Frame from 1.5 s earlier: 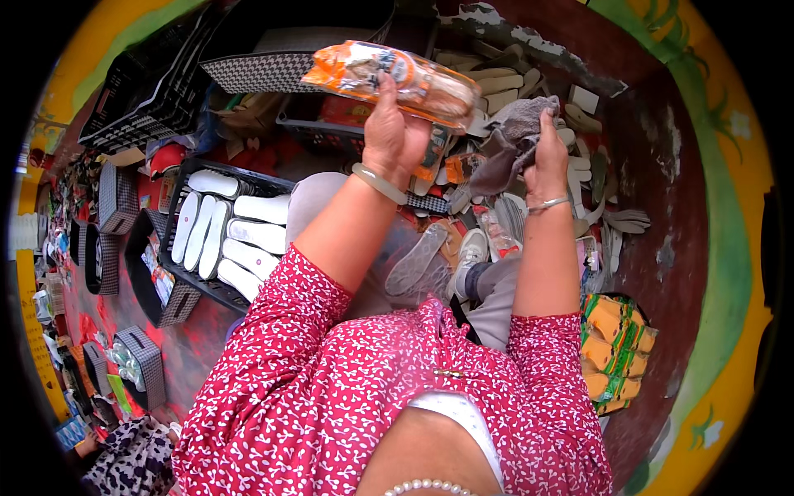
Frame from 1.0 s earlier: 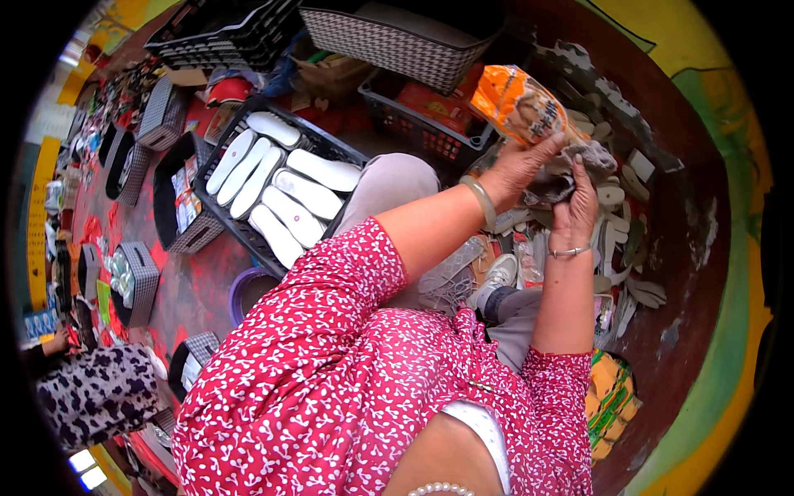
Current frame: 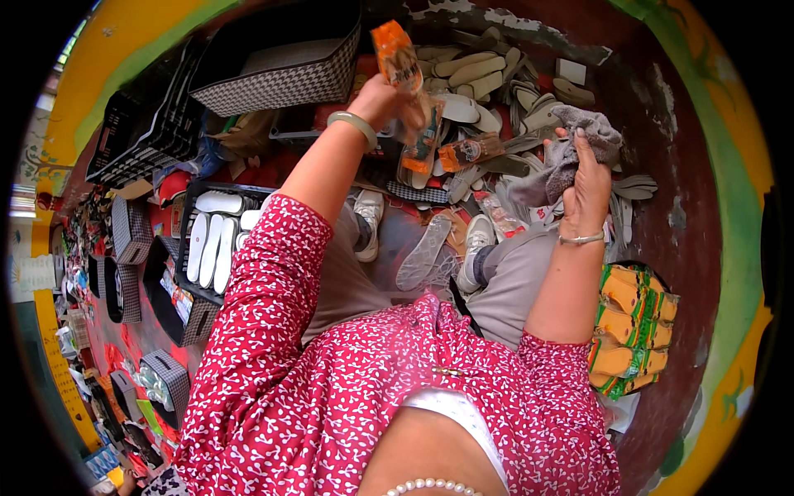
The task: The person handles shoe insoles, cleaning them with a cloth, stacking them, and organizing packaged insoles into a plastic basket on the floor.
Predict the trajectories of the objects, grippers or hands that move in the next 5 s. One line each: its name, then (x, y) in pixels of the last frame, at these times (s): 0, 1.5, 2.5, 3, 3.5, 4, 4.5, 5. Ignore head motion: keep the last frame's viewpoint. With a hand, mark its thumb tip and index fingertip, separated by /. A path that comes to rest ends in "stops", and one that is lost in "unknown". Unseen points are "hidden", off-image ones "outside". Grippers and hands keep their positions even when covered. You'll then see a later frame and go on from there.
grey cloth: (568, 155) (610, 201) (640, 211) (613, 186) (640, 160) (474, 94) (564, 98) (506, 105)
orange pack of light insoles: (401, 68) (423, 114) stops
orange pack of dark brown insoles: (471, 151) (478, 153) (491, 170) (506, 158) (517, 136) (465, 175) (470, 151) (446, 172)
left hand: (415, 96)/(417, 86) (467, 172)/(458, 158) (486, 182)/(476, 174) (490, 151)/(500, 146) (487, 93)/(534, 95) (456, 84)/(491, 81) (482, 127)/(501, 115) (478, 135)/(489, 136)
right hand: (580, 128)/(569, 124) (648, 197)/(637, 186) (671, 228)/(667, 207) (636, 190)/(632, 175) (639, 162)/(647, 141) (462, 95)/(498, 50) (606, 89)/(563, 67) (492, 111)/(495, 92)

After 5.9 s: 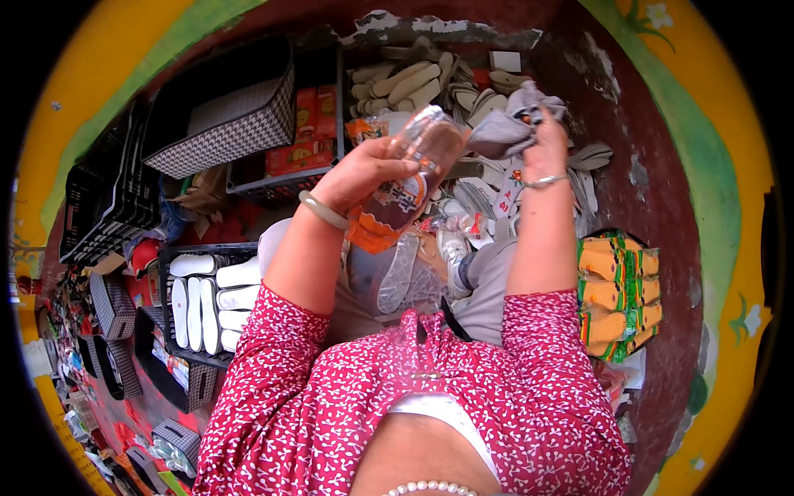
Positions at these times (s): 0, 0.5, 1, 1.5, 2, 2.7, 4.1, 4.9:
grey cloth: (515, 122) (473, 112) (512, 96) (377, 162) (442, 113) (453, 117) (406, 162) (408, 167)
orange pack of dark brown insoles: (407, 180) (417, 180) (416, 169) (358, 118) (444, 197) (399, 135) (351, 118) (354, 116)
left hand: (418, 166)/(428, 156) (433, 155)/(444, 150) (417, 140)/(434, 138) (348, 113)/(373, 107) (435, 156)/(450, 158) (396, 120)/(404, 106) (331, 102)/(333, 92) (332, 106)/(335, 96)
right hand: (534, 98)/(525, 96) (458, 111)/(457, 104) (519, 85)/(510, 73) (370, 193)/(362, 150) (445, 95)/(455, 81) (514, 96)/(440, 92) (404, 172)/(391, 156) (400, 164)/(394, 149)

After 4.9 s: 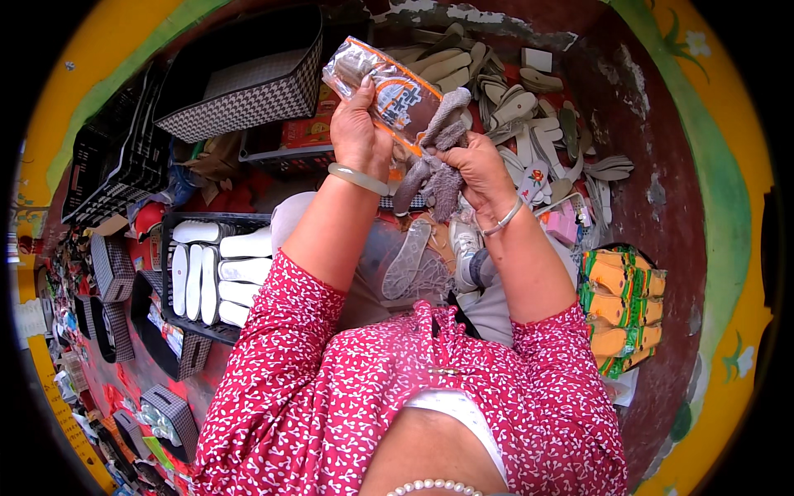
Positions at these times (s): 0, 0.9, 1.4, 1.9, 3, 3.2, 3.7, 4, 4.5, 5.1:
grey cloth: (439, 155) (457, 134) (471, 121) (403, 121) (465, 113) (498, 137) (475, 114) (505, 107) (507, 102) (392, 113)
orange pack of dark brown insoles: (387, 94) (380, 99) (410, 112) (384, 83) (435, 171) (437, 142) (434, 177) (447, 164) (447, 172) (415, 108)
left hand: (365, 80)/(369, 71) (355, 76)/(361, 68) (398, 87)/(402, 80) (365, 77)/(401, 63) (431, 119)/(464, 110) (411, 100)/(458, 92) (447, 121)/(468, 104) (458, 142)/(476, 117) (462, 151)/(477, 130) (357, 85)/(409, 82)
right hand: (432, 150)/(427, 134) (441, 133)/(439, 126) (448, 134)/(445, 130) (419, 153)/(413, 122) (483, 89)/(478, 79) (529, 96)/(503, 96) (477, 108)/(478, 75) (509, 97)/(497, 85) (518, 88)/(507, 88) (394, 171)/(381, 132)

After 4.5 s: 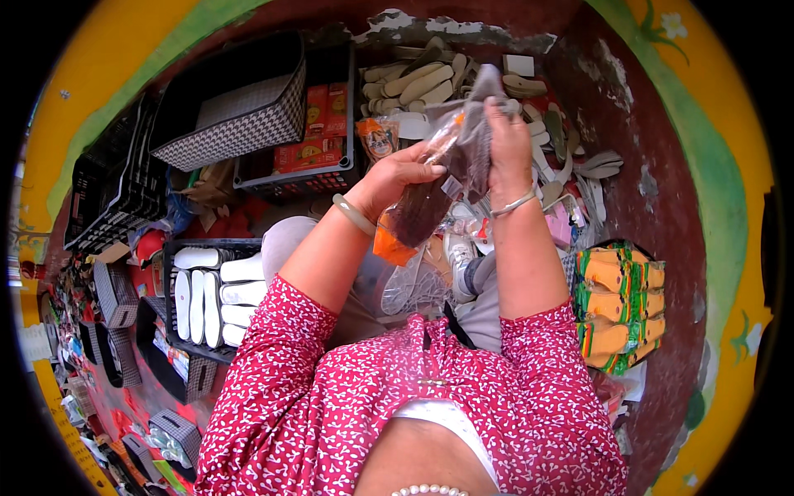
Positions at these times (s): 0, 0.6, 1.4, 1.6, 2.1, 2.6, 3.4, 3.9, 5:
grey cloth: (481, 112) (369, 135) (464, 122) (509, 122) (387, 146) (415, 154) (421, 167) (482, 151) (480, 114)
orange pack of dark brown insoles: (428, 186) (396, 127) (418, 169) (387, 131) (357, 108) (322, 105) (367, 106) (337, 110) (433, 176)
left hand: (440, 165)/(455, 143) (338, 109)/(388, 101) (389, 114)/(429, 111) (371, 106)/(388, 98) (341, 108)/(370, 81) (284, 104)/(304, 71) (342, 85)/(347, 75) (315, 85)/(310, 71) (441, 142)/(447, 130)
right hand: (490, 97)/(480, 98) (375, 189)/(361, 153) (540, 97)/(498, 74) (587, 110)/(540, 70) (377, 141)/(409, 106) (446, 122)/(417, 121) (418, 145)/(414, 128) (501, 117)/(484, 111) (488, 99)/(487, 97)

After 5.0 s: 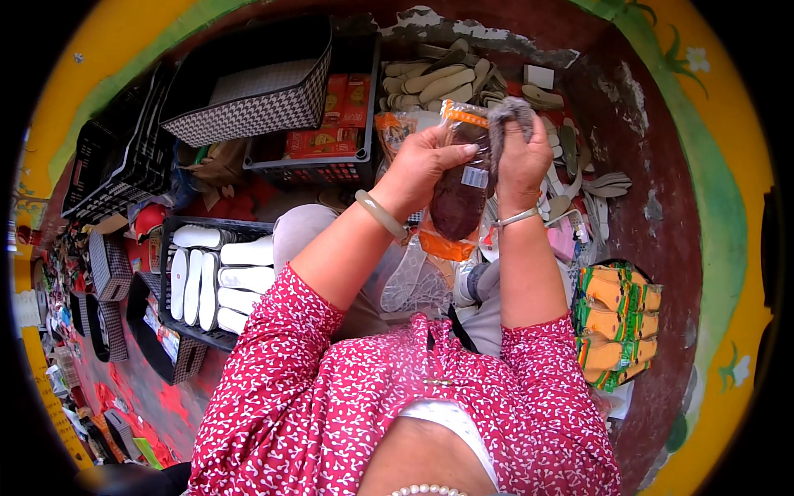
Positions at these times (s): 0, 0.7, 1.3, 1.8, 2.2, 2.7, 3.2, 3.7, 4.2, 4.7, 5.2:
grey cloth: (509, 124) (413, 144) (446, 156) (441, 148) (446, 157) (453, 125) (453, 135) (453, 148) (453, 165) (367, 162) (321, 174)
orange pack of dark brown insoles: (459, 180) (427, 171) (351, 97) (402, 105) (343, 95) (404, 102) (439, 150) (438, 144) (399, 139) (406, 241) (383, 256)
left hand: (471, 147)/(477, 136) (399, 114)/(418, 109) (288, 97)/(306, 77) (395, 100)/(398, 88) (328, 89)/(329, 79) (402, 111)/(402, 88) (434, 129)/(437, 105) (426, 113)/(435, 99) (417, 153)/(421, 146) (439, 268)/(437, 264) (429, 277)/(428, 266)
right hand: (518, 110)/(517, 108) (423, 156)/(409, 125) (492, 128)/(472, 112) (439, 141)/(457, 106) (454, 145)/(459, 129) (447, 127)/(450, 115) (464, 124)/(432, 119) (468, 135)/(444, 125) (497, 123)/(481, 117) (355, 123)/(351, 127) (390, 154)/(415, 152)

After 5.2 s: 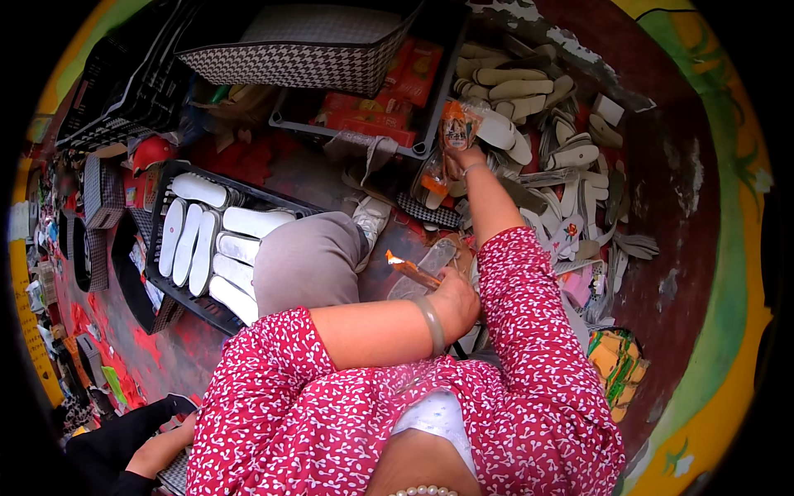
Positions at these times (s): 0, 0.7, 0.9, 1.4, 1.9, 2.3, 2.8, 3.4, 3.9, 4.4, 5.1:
orange pack of light insoles: (457, 134) (459, 142) (448, 143) (648, 202) (605, 322) (551, 334) (537, 324) (598, 310) (588, 266) (586, 260) (598, 288)
orange pack of dark brown insoles: (416, 273) (406, 291) (394, 290) (488, 272) (552, 281) (554, 261) (524, 300) (596, 336) (588, 294) stops
left hand: (460, 313)/(460, 297) (449, 333)/(446, 321) (446, 331)/(450, 316) (464, 269)/(463, 261) (577, 220)/(587, 240) (527, 299)/(541, 257) (526, 265)/(545, 256) (623, 291)/(625, 285) (605, 244)/(606, 239) (604, 243)/(603, 239) (621, 296)/(619, 289)
right hand: (444, 145)/(469, 150) (442, 164)/(451, 158) (434, 160)/(458, 164) (664, 202)/(657, 198) (621, 382)/(637, 337) (505, 383)/(569, 330) (532, 388)/(536, 375) (599, 395)/(607, 390) (605, 328)/(601, 329) (609, 330)/(603, 331) (609, 334)/(603, 339)

